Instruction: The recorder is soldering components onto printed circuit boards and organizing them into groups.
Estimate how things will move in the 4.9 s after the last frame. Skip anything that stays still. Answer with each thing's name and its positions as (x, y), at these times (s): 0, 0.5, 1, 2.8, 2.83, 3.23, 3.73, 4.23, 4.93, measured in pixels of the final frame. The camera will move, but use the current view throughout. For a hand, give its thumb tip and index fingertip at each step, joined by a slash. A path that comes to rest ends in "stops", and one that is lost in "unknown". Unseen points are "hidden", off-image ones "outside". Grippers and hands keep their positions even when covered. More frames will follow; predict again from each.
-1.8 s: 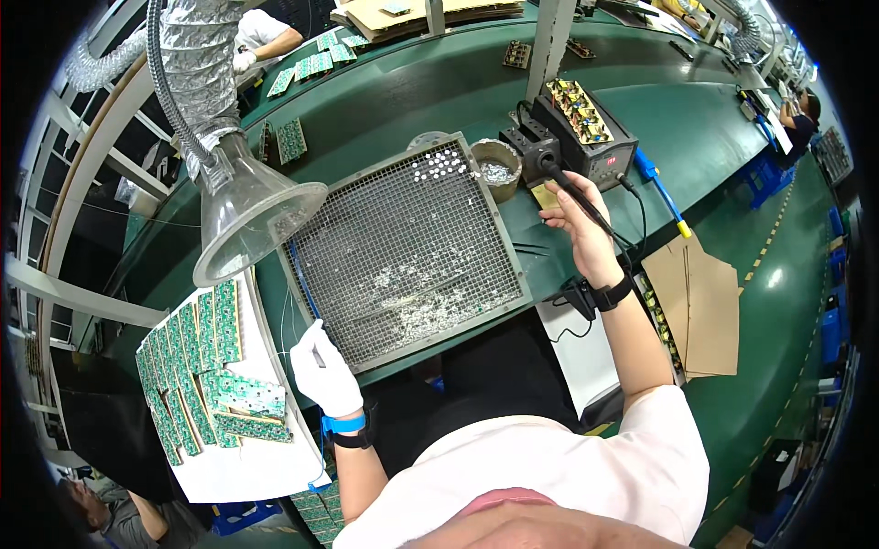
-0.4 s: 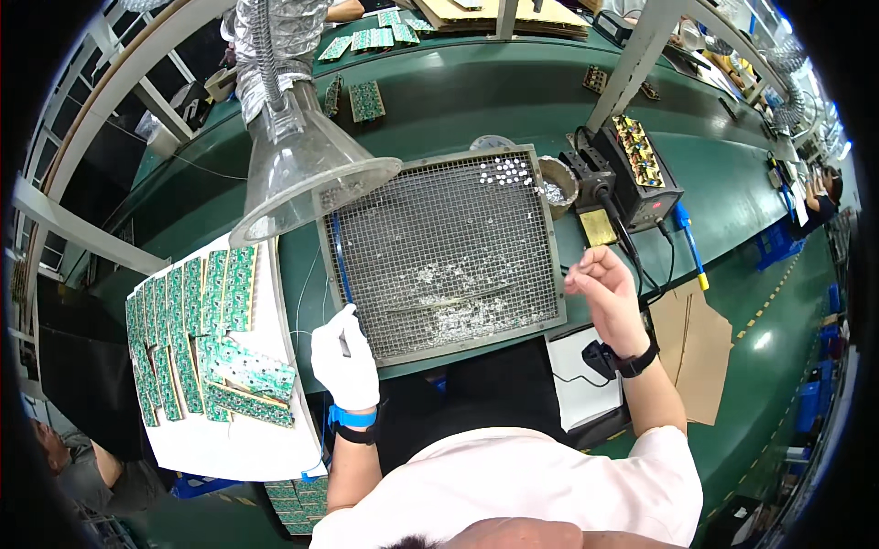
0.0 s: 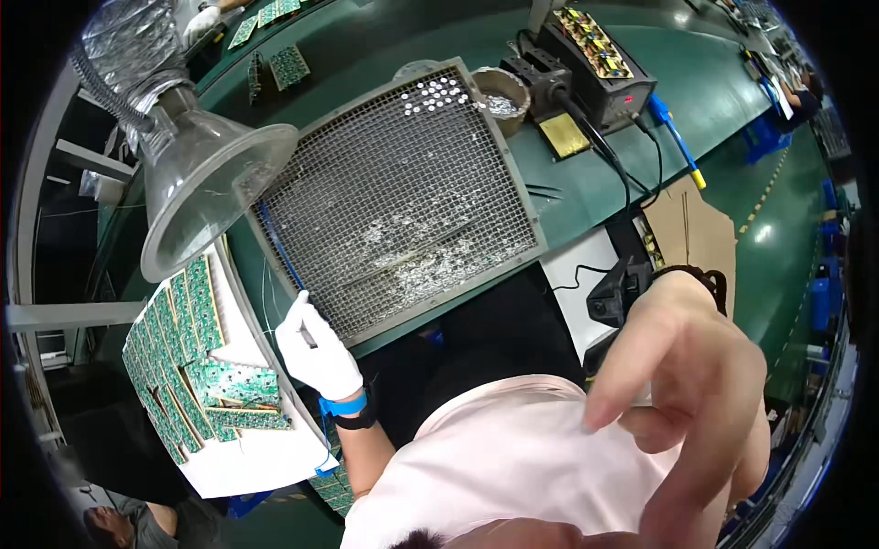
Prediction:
thin solder wire: (264, 295) (268, 292) (264, 301) (259, 477) (274, 490) (230, 535) (289, 304) (270, 305) (357, 447)
green circuit board: (240, 384) (240, 384) (240, 384) (240, 384) (240, 384) (226, 364) (232, 372) (234, 380) (256, 372)
green circuit board: (210, 405) (210, 405) (210, 405) (210, 405) (210, 405) (210, 405) (219, 404) (212, 421) (207, 433)
left hand: (308, 305)/(305, 291) (306, 310)/(304, 296) (316, 311)/(310, 297) (292, 535)/(255, 520) outside/(252, 546) (194, 472)/(175, 473) (222, 405)/(198, 406) (213, 421)/(180, 419) (276, 445)/(233, 443)
right hand: (621, 443)/(676, 409) (655, 510)/(697, 445) (482, 219)/(491, 215) (255, 360)/(229, 350) (246, 370)/(222, 362) (275, 410)/(227, 368) (282, 416)/(229, 376) (256, 404)/(221, 377) (268, 382)/(239, 353)

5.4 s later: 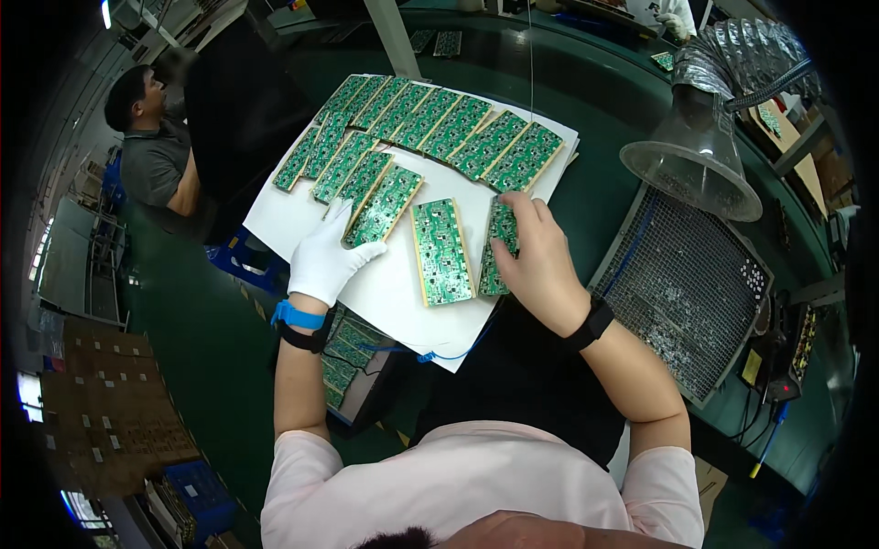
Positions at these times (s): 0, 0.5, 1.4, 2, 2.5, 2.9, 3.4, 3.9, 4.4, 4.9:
thin solder wire: (474, 377) (473, 380) (487, 352) (496, 345) (503, 338) (501, 332) (501, 321) (498, 270) (496, 310) (485, 285)
green circuit board: (500, 247) (489, 254) (461, 232) stops
green circuit board: (442, 251) (437, 247) (424, 207) stops
left hand: (379, 243)/(344, 197) (440, 287)/(409, 232) (391, 272)/(370, 236) unknown
right hand: (491, 244)/(503, 201) (493, 276)/(500, 239) (610, 414)/(620, 386) (696, 502)/(675, 538) unknown

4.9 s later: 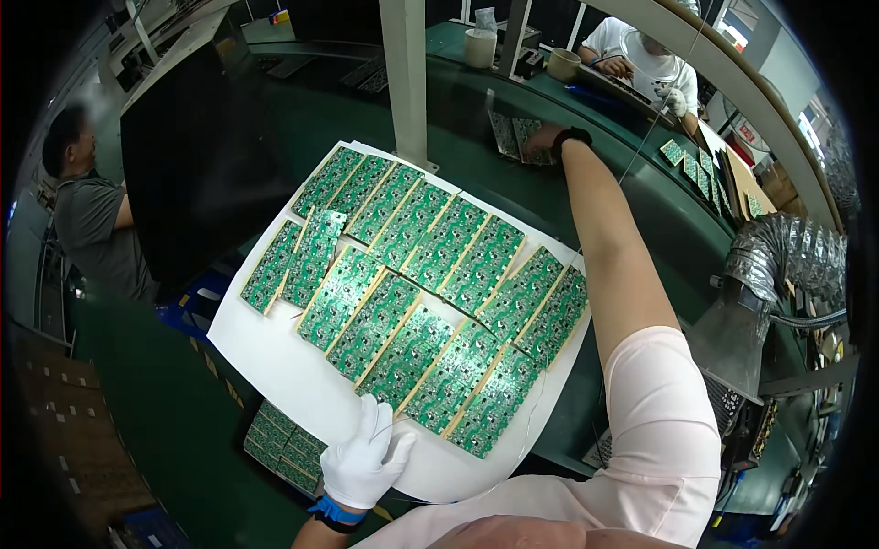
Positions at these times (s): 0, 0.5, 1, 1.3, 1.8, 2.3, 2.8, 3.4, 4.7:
thin solder wire: (505, 439) (531, 425) (531, 424) (514, 467) (507, 511) (537, 519) (513, 529) outside (523, 498)
green circuit board: (555, 317) (555, 317) (555, 317) (555, 317) (555, 317) (555, 317) (555, 317) (559, 309) (551, 300)
green circuit board: hidden (544, 127) (532, 130) (558, 139) (625, 269) (531, 414) (463, 438) (413, 452) (547, 395)
green circuit board: hidden (514, 139) (530, 146) (546, 150) (602, 267) (506, 423) (452, 448) (402, 461) (525, 437)
left hand: (409, 434)/(388, 404) (409, 434)/(388, 405) (407, 432)/(388, 402) (408, 426)/(390, 393) (404, 418)/(390, 383) (449, 448)/(429, 401) (468, 445)/(454, 408) (408, 456)/(390, 419) (484, 431)/(429, 372)
right hand: (525, 155)/(533, 149) (519, 137)/(524, 138) (513, 130)/(520, 138) (540, 158)/(553, 167) (595, 319)/(644, 250) (534, 453)/(548, 378) (522, 455)/(570, 387) (569, 314)/(569, 269) (544, 415)/(552, 384)

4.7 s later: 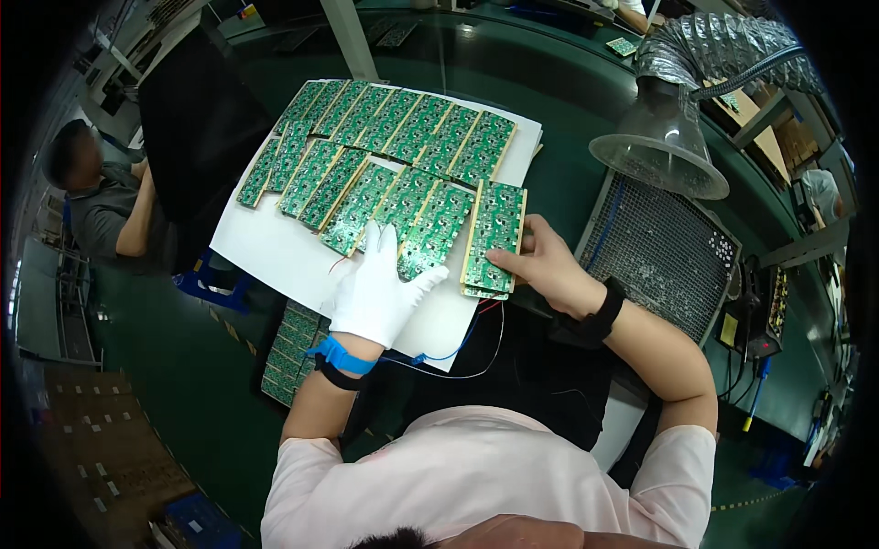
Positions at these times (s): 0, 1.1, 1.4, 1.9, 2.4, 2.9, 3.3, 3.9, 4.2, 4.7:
thin solder wire: (494, 354) (478, 282) (477, 263) (464, 265) (389, 322) (392, 328) (420, 340) (436, 355) (440, 381) (500, 369)
green circuit board: (435, 231) (435, 235) (435, 235) (435, 235) (435, 235) (435, 235) (423, 234) (404, 222) stops
green circuit board: (398, 209) (396, 217) (396, 217) (396, 217) (396, 217) (396, 217) (388, 209) (367, 194) (364, 209) (364, 209)
green circuit board: (358, 209) (358, 209) (358, 209) (358, 209) (358, 209) (362, 196) (334, 200) stops
green circuit board: (332, 189) (332, 189) (332, 189) (332, 189) (332, 189) (330, 177) (310, 190) stops
green circuit board: (288, 156) (285, 151) (289, 149) (288, 158) (277, 179) (271, 171) stops
green circuit board: (494, 236) (519, 245) (525, 243) (520, 243) (526, 239) (496, 248) (468, 250) (463, 240) (481, 231) (496, 237)
green circuit board: (485, 285) (493, 268) (494, 264) (492, 258) (496, 255) (477, 291) (446, 294) (443, 272) (451, 252) (451, 252)
left hand: (436, 275)/(378, 223) (300, 173)/(275, 163) (289, 169)/(272, 155) (283, 180)/(267, 169) (275, 186)/(253, 177) (362, 222)/(328, 185) (384, 233)/(365, 186) (402, 246)/(386, 205) (445, 344)/(414, 301) (483, 337)/(440, 316)
right hand: (491, 250)/(503, 230) (524, 260)/(526, 239) (527, 258)/(529, 237) (523, 257)/(526, 235) (528, 254)/(531, 231) (494, 263)/(504, 239) (461, 269)/(478, 241) (466, 255)/(483, 234) (485, 241)/(489, 237) (498, 244)/(498, 237)

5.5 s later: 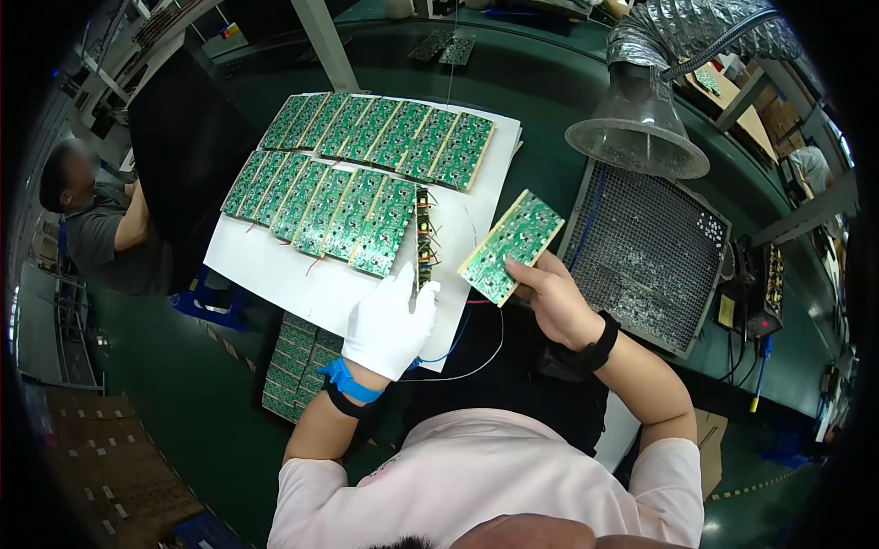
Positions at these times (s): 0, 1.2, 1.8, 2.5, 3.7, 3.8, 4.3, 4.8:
thin solder wire: (494, 354) (630, 322) (562, 305) (557, 260) (553, 336) (536, 331) (512, 272) (505, 250)
green circuit board: (511, 247) (623, 387) (570, 298) (553, 293) (495, 314) (477, 314) (474, 326) (473, 335)
green circuit board: (424, 239) (472, 252) stops
large white paper sheet: hidden (699, 430) (618, 430) (617, 433) (796, 275) hidden (338, 148) (357, 175)
left hand: (434, 296)/(416, 259) (591, 375)/(577, 346) (528, 253)/(519, 230) (510, 243)/(482, 236) (480, 308)/(442, 252) (469, 310)/(448, 279) (466, 318)/(458, 304) (471, 326)/(469, 308)
right hand: (504, 261)/(492, 248) (602, 417)/(601, 384) (582, 460)/(583, 468) (602, 462)/(597, 465) unknown

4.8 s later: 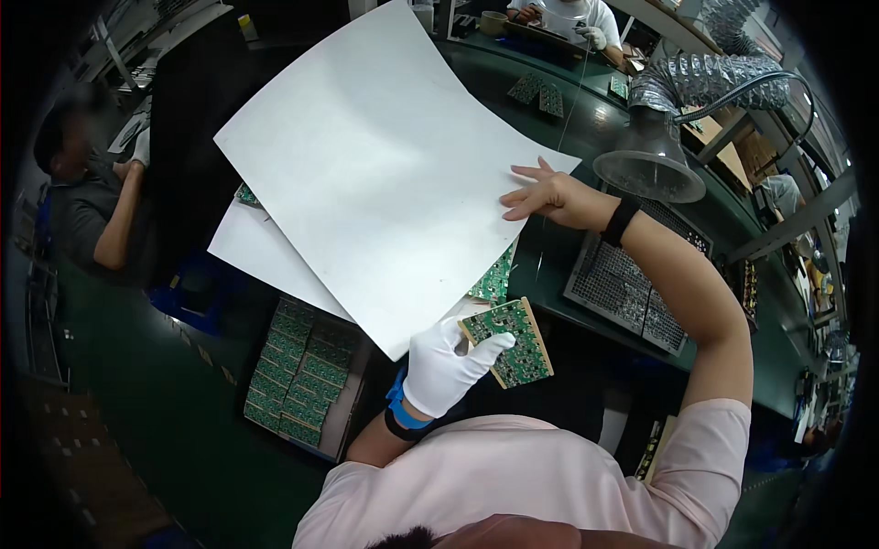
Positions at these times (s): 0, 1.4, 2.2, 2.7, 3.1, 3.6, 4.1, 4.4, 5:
thin solder wire: (540, 261) (274, 292) (267, 321) (369, 398) (344, 409) (219, 303) (259, 58) (421, 220) (492, 281)
green circuit board: (508, 342) (210, 170) (346, 152) stops
large white paper sheet: (385, 178) (395, 210) (399, 216) (377, 215) (358, 188) (410, 211) stops
left hand: (508, 334)/(501, 316) (183, 139)/(202, 151) (275, 337)/(305, 339) (368, 433)/(367, 442) (331, 531)/(326, 520) (68, 420)/(71, 359) outside (415, 85)/(406, 85) (439, 127)/(431, 116)
right hand: (538, 208)/(509, 216) (529, 200)/(504, 188) (513, 233)/(522, 191) (494, 184)/(497, 164) (488, 174)/(486, 147) (622, 263)/(634, 206) (690, 193)/(692, 184) (627, 143)/(633, 137) (645, 105)/(641, 107)

